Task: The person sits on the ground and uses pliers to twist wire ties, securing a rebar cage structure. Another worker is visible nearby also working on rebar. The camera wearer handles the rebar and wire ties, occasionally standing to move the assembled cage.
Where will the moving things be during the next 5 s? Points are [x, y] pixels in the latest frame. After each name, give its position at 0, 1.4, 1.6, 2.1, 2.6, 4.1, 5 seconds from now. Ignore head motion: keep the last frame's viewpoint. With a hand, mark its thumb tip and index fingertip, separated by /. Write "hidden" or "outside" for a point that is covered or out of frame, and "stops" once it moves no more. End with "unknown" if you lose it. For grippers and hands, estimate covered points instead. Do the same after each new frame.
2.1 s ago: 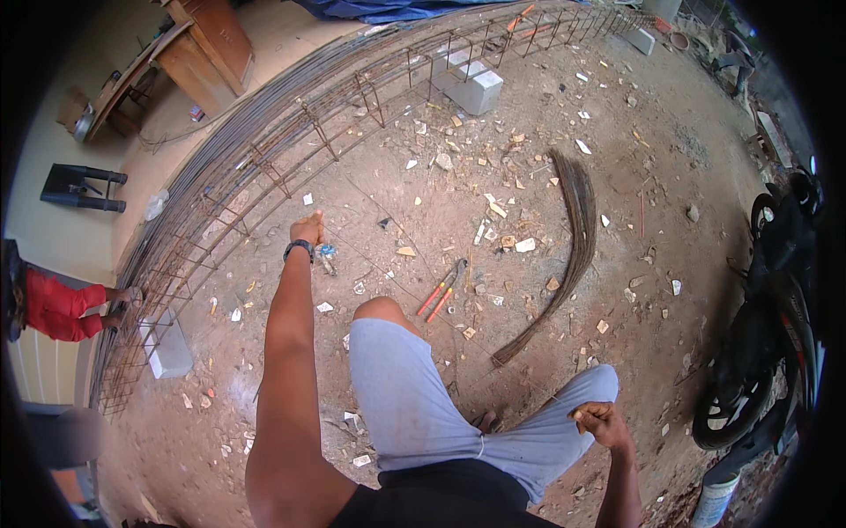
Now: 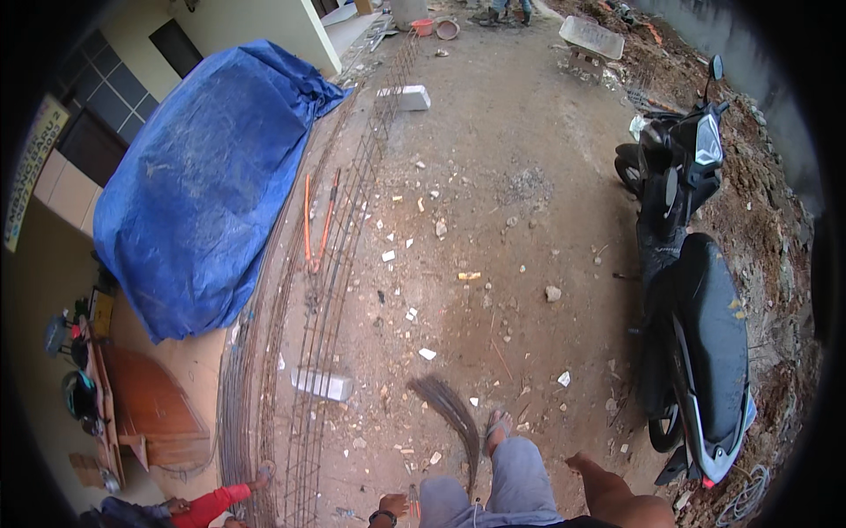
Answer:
long rebar cage: [336, 277] [336, 277] [336, 277] [336, 277] [336, 277] [421, 21] [451, 1]
left hand: [407, 493]/[411, 494] [406, 110]/[404, 115] [404, 99]/[399, 104] [412, 57]/[407, 62] [412, 69]/[399, 73] [425, 23]/[421, 31] [449, 7]/[443, 7]
right hand: [564, 460]/[568, 466] [503, 63]/[505, 70] [498, 61]/[499, 65] [484, 61]/[485, 64] [451, 39]/[453, 42] [423, 10]/[420, 20] outside/[440, 1]

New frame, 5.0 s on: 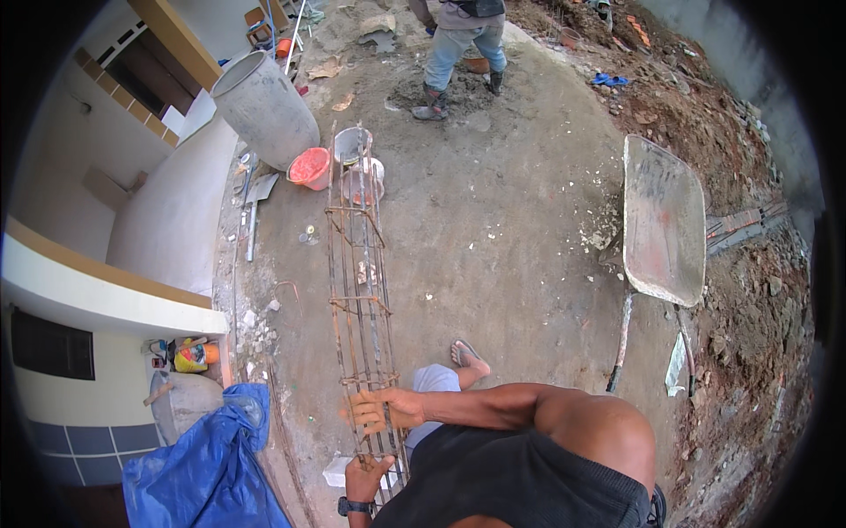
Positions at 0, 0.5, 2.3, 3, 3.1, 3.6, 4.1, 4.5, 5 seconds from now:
long rebar cage: [362, 323] [436, 220] [489, 117] [483, 66] [484, 63] [502, 37] [506, 14] [512, 1] outside
left hand: [391, 460]/[378, 471] [435, 389]/[436, 405] [503, 192]/[501, 211] [497, 122]/[495, 134] [502, 117]/[501, 128] [514, 67]/[512, 75] [521, 31]/[518, 36] [525, 15]/[522, 18] outside
right hand: [363, 390]/[345, 404] [442, 275]/[421, 297] [496, 142]/[508, 156] [489, 81]/[501, 93] [495, 78]/[507, 89] [506, 43]/[512, 54] [511, 23]/[518, 29] [517, 7]/[520, 13] outside

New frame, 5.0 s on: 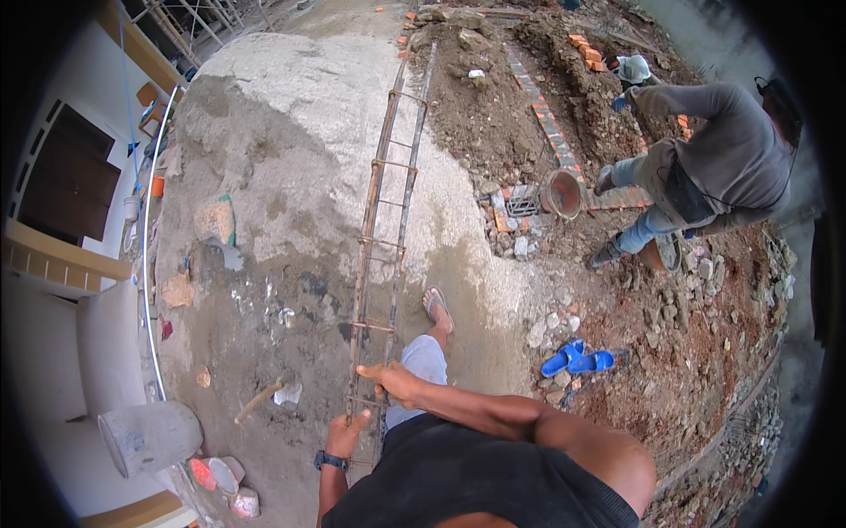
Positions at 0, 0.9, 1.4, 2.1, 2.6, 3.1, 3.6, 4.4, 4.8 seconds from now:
long rebar cage: [381, 264] [380, 41] outside outside outside outside outside outside outside
left hand: [367, 414]/[356, 433] [368, 101]/[361, 110] [359, 20]/[352, 25] outside outside outside outside outside outside
right hand: [359, 368]/[366, 384] [366, 64]/[370, 79] [360, 1]/[368, 5] outside outside outside outside outside outside

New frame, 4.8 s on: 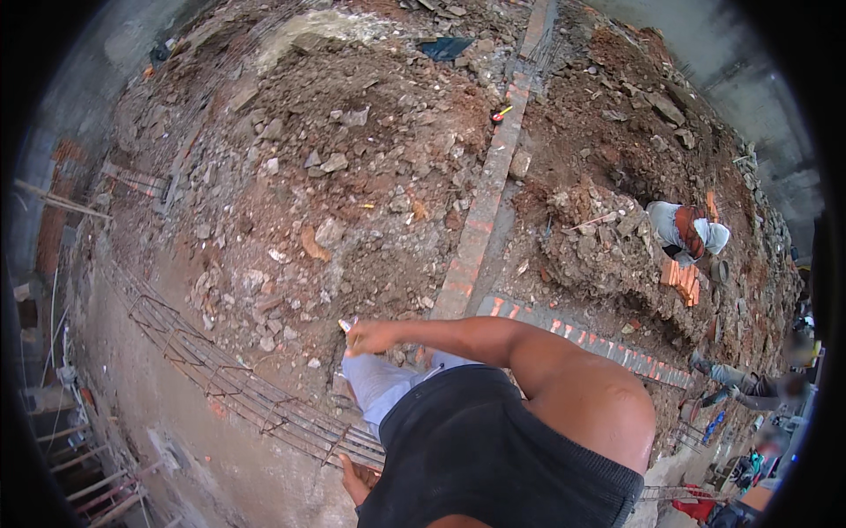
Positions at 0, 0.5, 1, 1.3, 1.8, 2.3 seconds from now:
long rebar cage: [251, 396] [306, 243] [370, 118] [390, 63] [428, 11] outside
left hand: [338, 454]/[352, 479] [405, 322]/[419, 342] [481, 187]/[493, 208] [495, 128]/[508, 141] [507, 66]/[515, 72] [523, 31]/[529, 34]
right hand: [347, 356]/[353, 350] [402, 321]/[406, 337] [479, 161]/[491, 197] [499, 95]/[504, 134] [504, 40]/[516, 63] [527, 10]/[527, 32]

